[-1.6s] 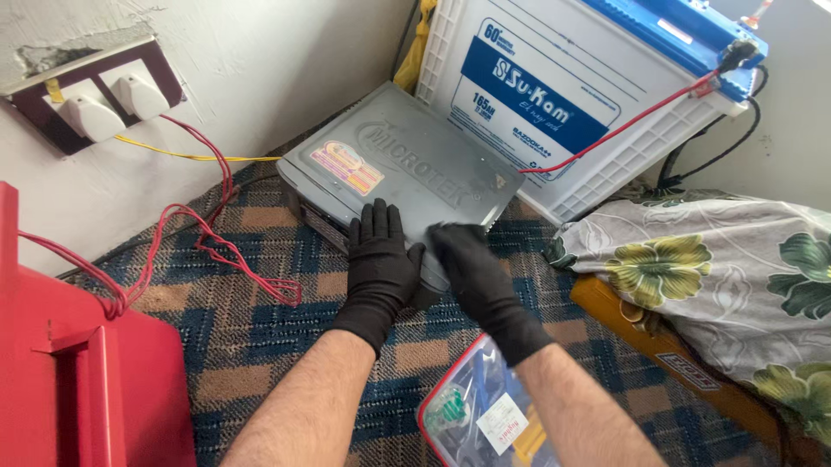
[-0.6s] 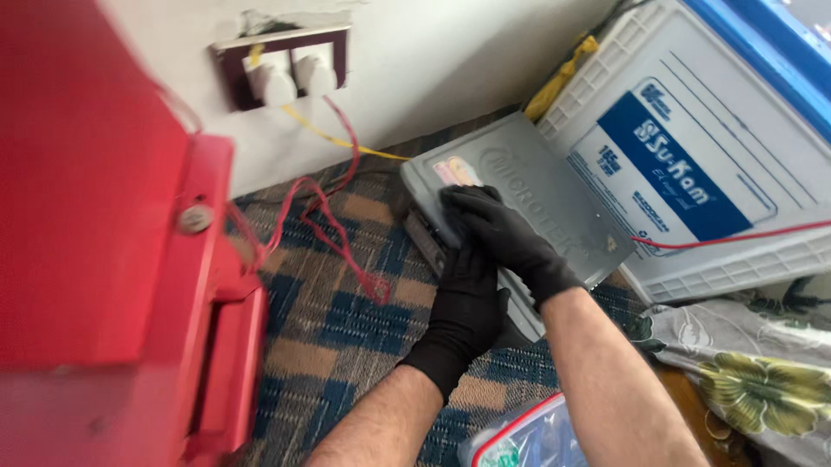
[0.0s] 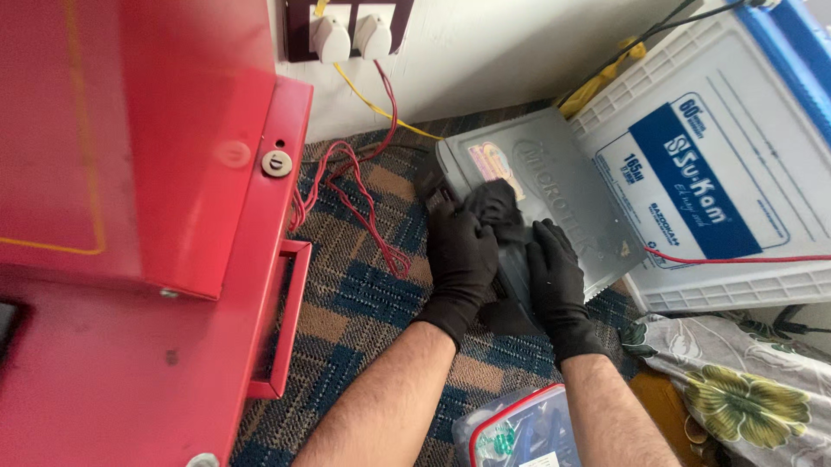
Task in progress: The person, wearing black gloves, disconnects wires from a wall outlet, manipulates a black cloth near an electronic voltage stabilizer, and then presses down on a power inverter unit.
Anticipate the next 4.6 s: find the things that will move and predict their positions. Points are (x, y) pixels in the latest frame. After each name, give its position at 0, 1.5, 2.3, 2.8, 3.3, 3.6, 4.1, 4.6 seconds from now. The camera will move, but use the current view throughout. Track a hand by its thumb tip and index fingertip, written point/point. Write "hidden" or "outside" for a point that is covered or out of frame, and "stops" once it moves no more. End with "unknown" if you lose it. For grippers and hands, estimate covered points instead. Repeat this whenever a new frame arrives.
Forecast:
black cloth: (493, 208) (434, 232) (461, 272) (467, 275) (412, 175) (448, 255) (460, 192) (429, 152)
left hand: (484, 227)/(473, 219) (425, 239)/(432, 220) (471, 278)/(473, 265) (478, 290)/(475, 275) (427, 189)/(425, 178) (460, 250)/(446, 226) (477, 212)/(452, 179) (450, 161)/(418, 132)
right hand: (532, 246)/(538, 224) (472, 214)/(471, 191) (470, 213)/(468, 190) (469, 207)/(467, 187) (472, 211)/(469, 188) (472, 210)/(470, 188) (499, 196)/(496, 173) (509, 197)/(503, 175)

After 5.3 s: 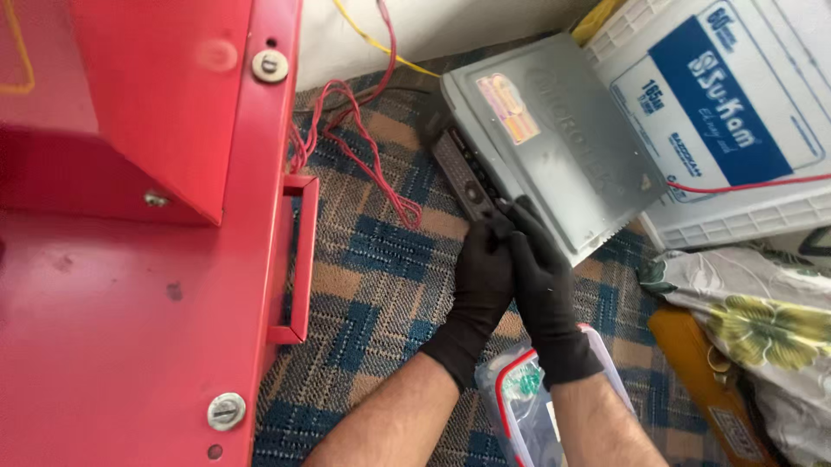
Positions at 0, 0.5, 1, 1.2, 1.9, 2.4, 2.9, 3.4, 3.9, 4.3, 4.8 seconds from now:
black cloth: (501, 226) (579, 212) (553, 268) (595, 248) (622, 219) (590, 208) (520, 92) (495, 78) (583, 168) (611, 195) (602, 210)
left hand: (513, 230)/(512, 224) (556, 254)/(566, 211) (556, 261)/(561, 211) (557, 268)/(562, 215) (573, 269)/(583, 222) (538, 214)/(540, 186) (542, 201)/(523, 148) (568, 216)/(545, 153) (537, 208)/(514, 157) (569, 255)/(562, 201) (567, 244)/(558, 196)
right hand: (516, 236)/(520, 206) (564, 244)/(574, 218) (568, 261)/(551, 245) (606, 251)/(578, 233) (620, 221)/(640, 213) (567, 218)/(576, 203) (502, 102)/(509, 97) (487, 94)/(488, 72) (561, 189)/(562, 180) (589, 200)/(595, 189) (572, 224)/(594, 199)

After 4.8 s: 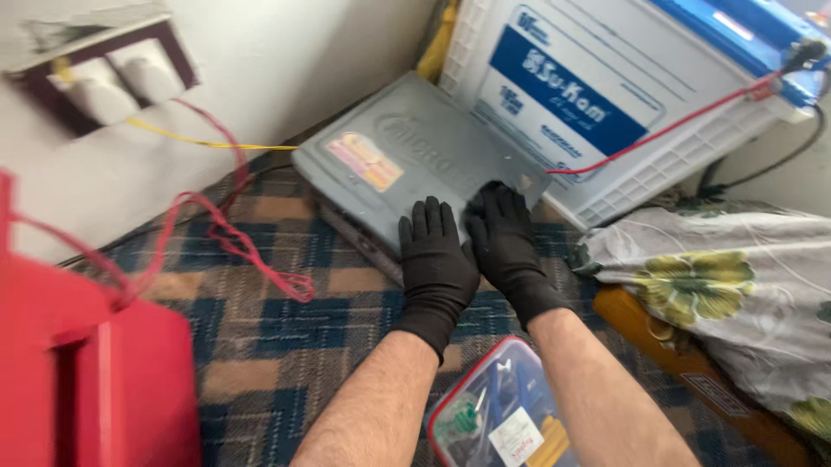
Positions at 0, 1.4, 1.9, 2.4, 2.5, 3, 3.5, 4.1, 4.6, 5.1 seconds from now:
black cloth: (490, 198) (483, 170) (366, 120) (484, 163) (486, 159) (450, 197) (506, 188) (505, 220) (472, 246) (452, 154)
left hand: (469, 243)/(442, 203) (430, 209)/(403, 173) (431, 212)/(394, 175) (432, 209)/(393, 171) (434, 209)/(396, 172) (428, 211)/(401, 175) (448, 231)/(426, 186) (453, 232)/(430, 188) (447, 226)/(428, 189) (436, 219)/(410, 181)
right hand: (469, 221)/(479, 191) (467, 191)/(468, 178) (352, 130)/(351, 125) (472, 185)/(471, 164) (472, 177)/(472, 159) (441, 228)/(439, 199) (486, 177)/(505, 167) (511, 202)/(478, 206) (452, 272)/(457, 231) (437, 170)/(440, 154)

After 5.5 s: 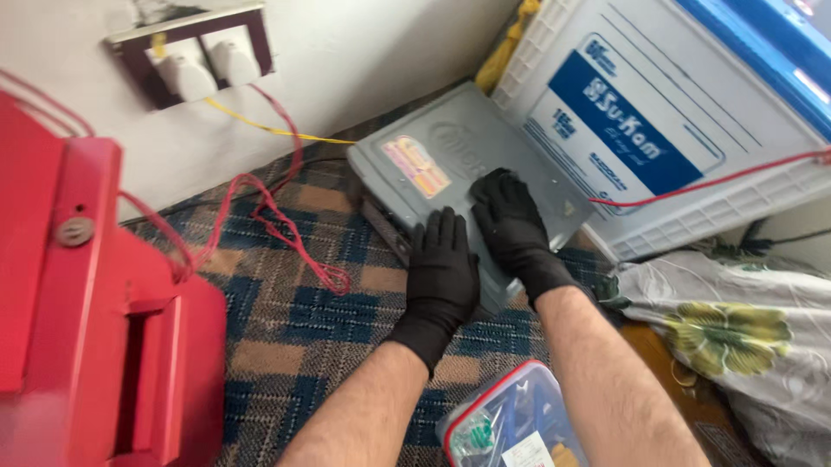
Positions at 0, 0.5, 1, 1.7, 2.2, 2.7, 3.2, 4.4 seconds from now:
black cloth: (493, 187) (362, 144) (417, 234) (471, 276) (256, 354) (109, 380) hidden hidden
left hand: (475, 258)/(459, 217) (434, 261)/(432, 244) (391, 302)/(380, 270) (412, 383)/(392, 334) unknown
right hand: (476, 210)/(476, 186) (352, 179)/(349, 148) (415, 280)/(411, 232) (467, 289)/(467, 259) (308, 428)/(275, 261) outside/(115, 308) unknown

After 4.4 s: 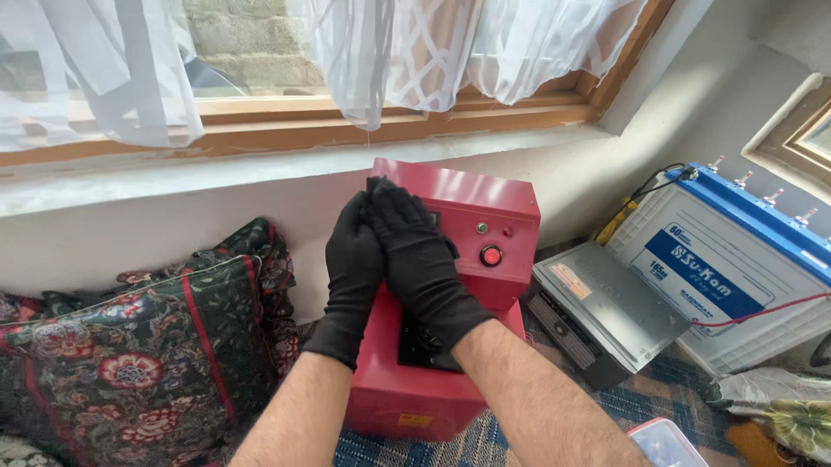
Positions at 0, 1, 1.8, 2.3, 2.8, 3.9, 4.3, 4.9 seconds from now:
black cloth: (379, 189) (532, 250) (508, 295) (496, 307) (458, 310) (370, 305) (402, 289) (473, 314)
left hand: (362, 221)/(361, 196) (497, 236)/(485, 202) (498, 320)/(505, 281) (468, 309)/(461, 269) (396, 292)/(383, 266) (360, 275)/(339, 262) (373, 274)/(362, 258) (388, 289)/(351, 264)
right hand: (387, 235)/(369, 194) (525, 271)/(533, 235) (503, 301)/(504, 283) (495, 319)/(490, 312) (459, 323)/(453, 309) (369, 328)/(365, 312) (421, 300)/(417, 279) (479, 323)/(478, 304)

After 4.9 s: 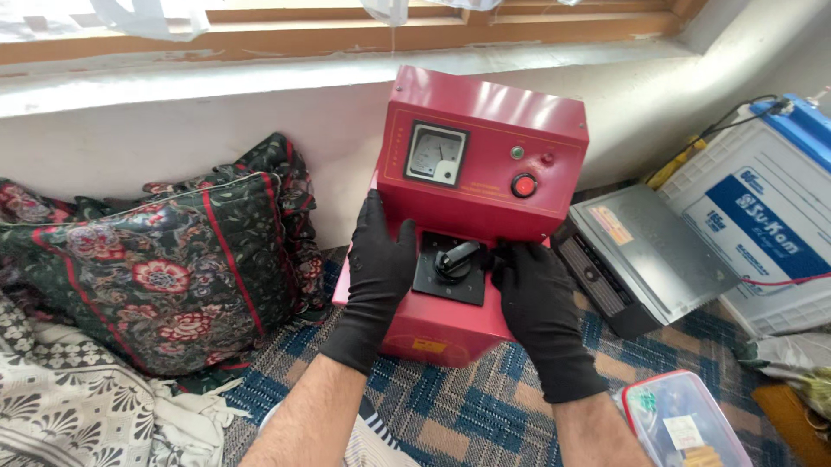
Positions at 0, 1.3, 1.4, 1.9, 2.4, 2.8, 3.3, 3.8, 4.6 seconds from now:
black cloth: (501, 259) (530, 255) (541, 256) (546, 259) (541, 264) (546, 254) (550, 272) (546, 255) (590, 279)
left hand: (408, 224)/(369, 194) (514, 264)/(519, 233) (538, 271)/(546, 240) (542, 281)/(539, 267) (532, 289)/(528, 278) (538, 285)/(535, 265) (534, 284)/(533, 265) (539, 280)/(539, 253) (566, 275)/(550, 253)
right hand: (507, 270)/(508, 249) (523, 272)/(523, 248) (534, 278)/(534, 249) (546, 269)/(547, 247) (548, 279)/(544, 262) (544, 272)/(546, 240) (553, 277)/(548, 273) (542, 277)/(548, 252) (578, 287)/(591, 260)

